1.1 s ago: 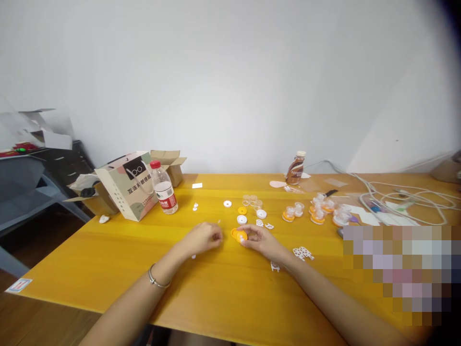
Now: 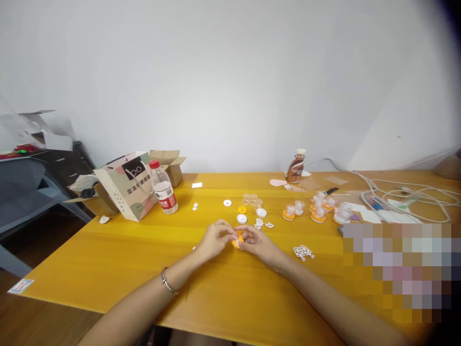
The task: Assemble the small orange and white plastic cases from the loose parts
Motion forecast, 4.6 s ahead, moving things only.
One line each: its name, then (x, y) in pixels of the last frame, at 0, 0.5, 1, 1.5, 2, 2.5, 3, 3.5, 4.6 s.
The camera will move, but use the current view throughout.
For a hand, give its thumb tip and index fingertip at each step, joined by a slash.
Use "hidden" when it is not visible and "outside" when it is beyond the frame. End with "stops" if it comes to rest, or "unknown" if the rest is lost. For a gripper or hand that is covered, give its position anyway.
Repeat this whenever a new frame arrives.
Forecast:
orange round case base: (237, 242) (236, 245) (236, 257) stops
small white round insert: (240, 247) (238, 254) (237, 261) stops
small white round insert: (235, 238) (236, 242) (236, 255) stops
white patterned cutout piece: (269, 225) (269, 225) (269, 224) (257, 226) (258, 222) (257, 218) (262, 214) (263, 214) (254, 220)
white patterned cutout piece: (258, 227) (258, 227) (258, 227) (258, 227) (258, 227) (258, 227) hidden hidden (250, 221)
left hand: (236, 235)/(238, 237) (239, 240)/(234, 236) (238, 252)/(236, 252) (253, 235)/(258, 231) (257, 231)/(258, 233) (252, 219)/(255, 219) (255, 229)/(257, 226) (258, 227)/(261, 231) (248, 223)/(252, 215)
right hand: (237, 243)/(235, 231) (236, 248)/(236, 235) (268, 221)/(270, 219) (259, 229)/(257, 230) (260, 225)/(256, 223) (259, 218)/(262, 218) (262, 215)/(262, 214) (265, 213)/(264, 212) (257, 219)/(256, 218)

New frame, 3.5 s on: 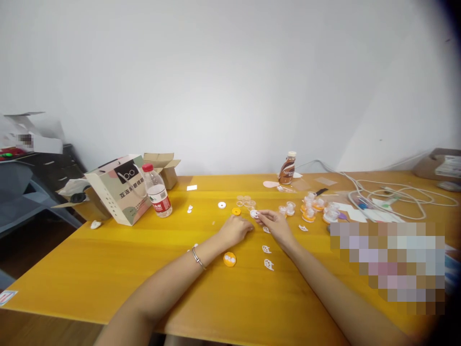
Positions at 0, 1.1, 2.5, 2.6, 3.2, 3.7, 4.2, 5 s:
white patterned cutout piece: (256, 215) (246, 222) (253, 213) (254, 213) (243, 226) (242, 229) (240, 227) (238, 224)
left hand: (251, 228)/(254, 232) (241, 224)/(245, 217) (252, 229)/(251, 232) (250, 229)/(250, 231) (239, 228)/(239, 216) (237, 230)/(243, 224) (237, 232)/(242, 224) (239, 226)/(239, 220)
right hand: (257, 214)/(257, 214) (250, 221)/(248, 220) (258, 213)/(257, 207) (255, 215)/(255, 210) (242, 230)/(241, 223) (240, 232)/(238, 225) (242, 231)/(240, 222) (244, 225)/(245, 218)

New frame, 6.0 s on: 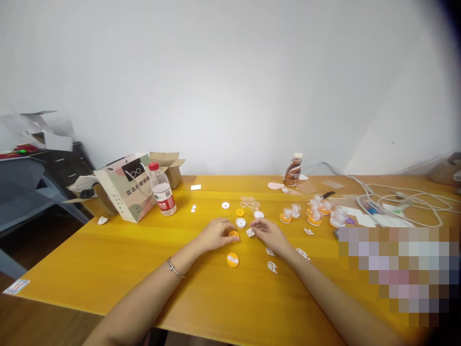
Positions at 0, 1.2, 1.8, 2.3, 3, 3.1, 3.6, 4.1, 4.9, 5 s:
orange round case base: (233, 259) (233, 259) (232, 261) hidden hidden hidden hidden hidden (249, 226) (246, 227)
white round case disc: (241, 222) (226, 238) (231, 257) (231, 244) (231, 242) (231, 241) (232, 242) (257, 213) (247, 223) (245, 224)
white patterned cutout piece: (250, 233) (250, 233) (250, 233) hidden hidden hidden hidden hidden (232, 225) (233, 227)
left hand: (238, 238)/(238, 231) (226, 243)/(231, 233) (232, 265)/(240, 256) (231, 251)/(240, 239) (229, 246)/(241, 239) (230, 246)/(239, 239) (233, 250)/(243, 237) (257, 241)/(260, 238) (241, 226)/(240, 224) (248, 232)/(244, 222)
right hand: (251, 228)/(251, 226) (246, 235)/(244, 235) (235, 270)/(233, 252) (235, 252)/(231, 241) (233, 251)/(228, 240) (232, 250)/(227, 239) (236, 249)/(228, 238) (258, 218)/(258, 208) (248, 230)/(247, 218) (247, 233)/(245, 220)

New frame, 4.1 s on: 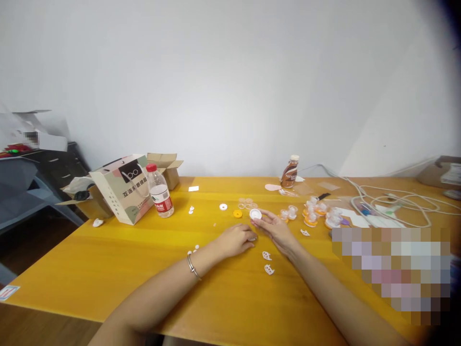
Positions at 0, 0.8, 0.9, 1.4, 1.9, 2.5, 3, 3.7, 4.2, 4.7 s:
white round case disc: (255, 214) (246, 224) (243, 226) (239, 226) (234, 220) (239, 226) (242, 225) (238, 229) (239, 228) (230, 257)
left hand: (255, 243)/(258, 239) (239, 228)/(238, 226) (246, 234)/(242, 223) (243, 233)/(242, 223) (232, 219)/(238, 218) (241, 227)/(242, 224) (244, 228)/(243, 223) (241, 230)/(235, 233) (242, 231)/(236, 233) (229, 260)/(226, 254)
right hand: (256, 219)/(256, 210) (247, 231)/(246, 220) (245, 235)/(243, 221) (241, 234)/(240, 221) (241, 234)/(239, 220) (241, 235)/(240, 220) (245, 233)/(244, 218) (240, 235)/(237, 223) stops

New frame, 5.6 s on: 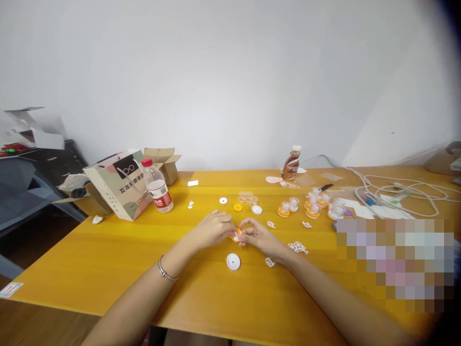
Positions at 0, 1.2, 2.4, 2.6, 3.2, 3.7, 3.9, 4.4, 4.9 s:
orange round case base: (238, 235) (238, 238) (240, 229) (240, 227) (242, 220) (242, 222) (239, 223) (236, 226) (234, 231)
white round case disc: (233, 261) (233, 261) (233, 261) (234, 259) (228, 214) (237, 220) (237, 222) (234, 224) (232, 230)
left hand: (235, 233)/(234, 233) (236, 233)/(232, 233) (235, 242)/(236, 237) (233, 270)/(232, 256) (227, 218)/(230, 217) (240, 223)/(232, 221) (240, 227)/(232, 223) (237, 230)/(230, 227) (238, 239)/(227, 233)
right hand: (240, 235)/(239, 228) (240, 233)/(236, 232) (243, 226)/(240, 224) (243, 229)/(240, 223) (244, 223)/(244, 215) (242, 224)/(245, 218) (241, 227)/(243, 219) (239, 230)/(239, 223) (236, 237)/(232, 225)

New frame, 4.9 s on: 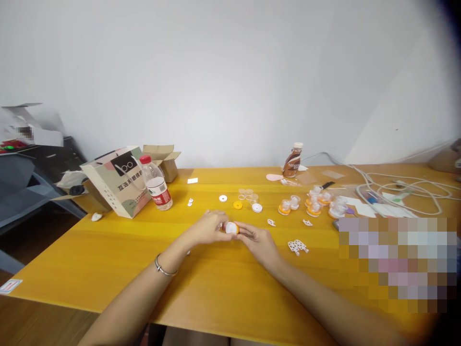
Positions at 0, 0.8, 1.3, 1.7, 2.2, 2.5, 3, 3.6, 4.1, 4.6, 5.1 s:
orange round case base: (233, 229) (238, 224) (237, 226) (238, 224) (238, 223) (238, 224) (240, 221) (239, 224) (245, 214) (245, 216) (240, 220)
white round case disc: (231, 228) (236, 223) (235, 224) (236, 223) (236, 222) (237, 223) (240, 219) (239, 222) (245, 212) (245, 214) (240, 218)
white patterned cutout piece: hidden hidden hidden hidden hidden hidden (230, 214) (235, 221) (245, 212) (245, 214) (240, 218)
clear plastic cap: (241, 196) (241, 196) (241, 196) (241, 196) (241, 196) (241, 196) (241, 196) (241, 196) (241, 196) (232, 194) (228, 210)
left hand: (238, 237)/(227, 231) (240, 228)/(232, 227) (239, 230)/(232, 228) (239, 225)/(233, 231) (237, 230)/(230, 226) (235, 230)/(231, 227) (233, 216)/(235, 212) (235, 223)/(239, 223) (236, 195)/(236, 188) (232, 193)/(230, 185) (233, 219)/(234, 207)
right hand: (236, 235)/(231, 223) (242, 229)/(237, 217) (242, 231)/(235, 219) (241, 230)/(236, 218) (240, 230)/(237, 218) (239, 226)/(240, 219) (242, 221)/(241, 216) (240, 225)/(239, 218) (248, 214)/(246, 210) (248, 216)/(246, 208) (243, 221)/(240, 213)

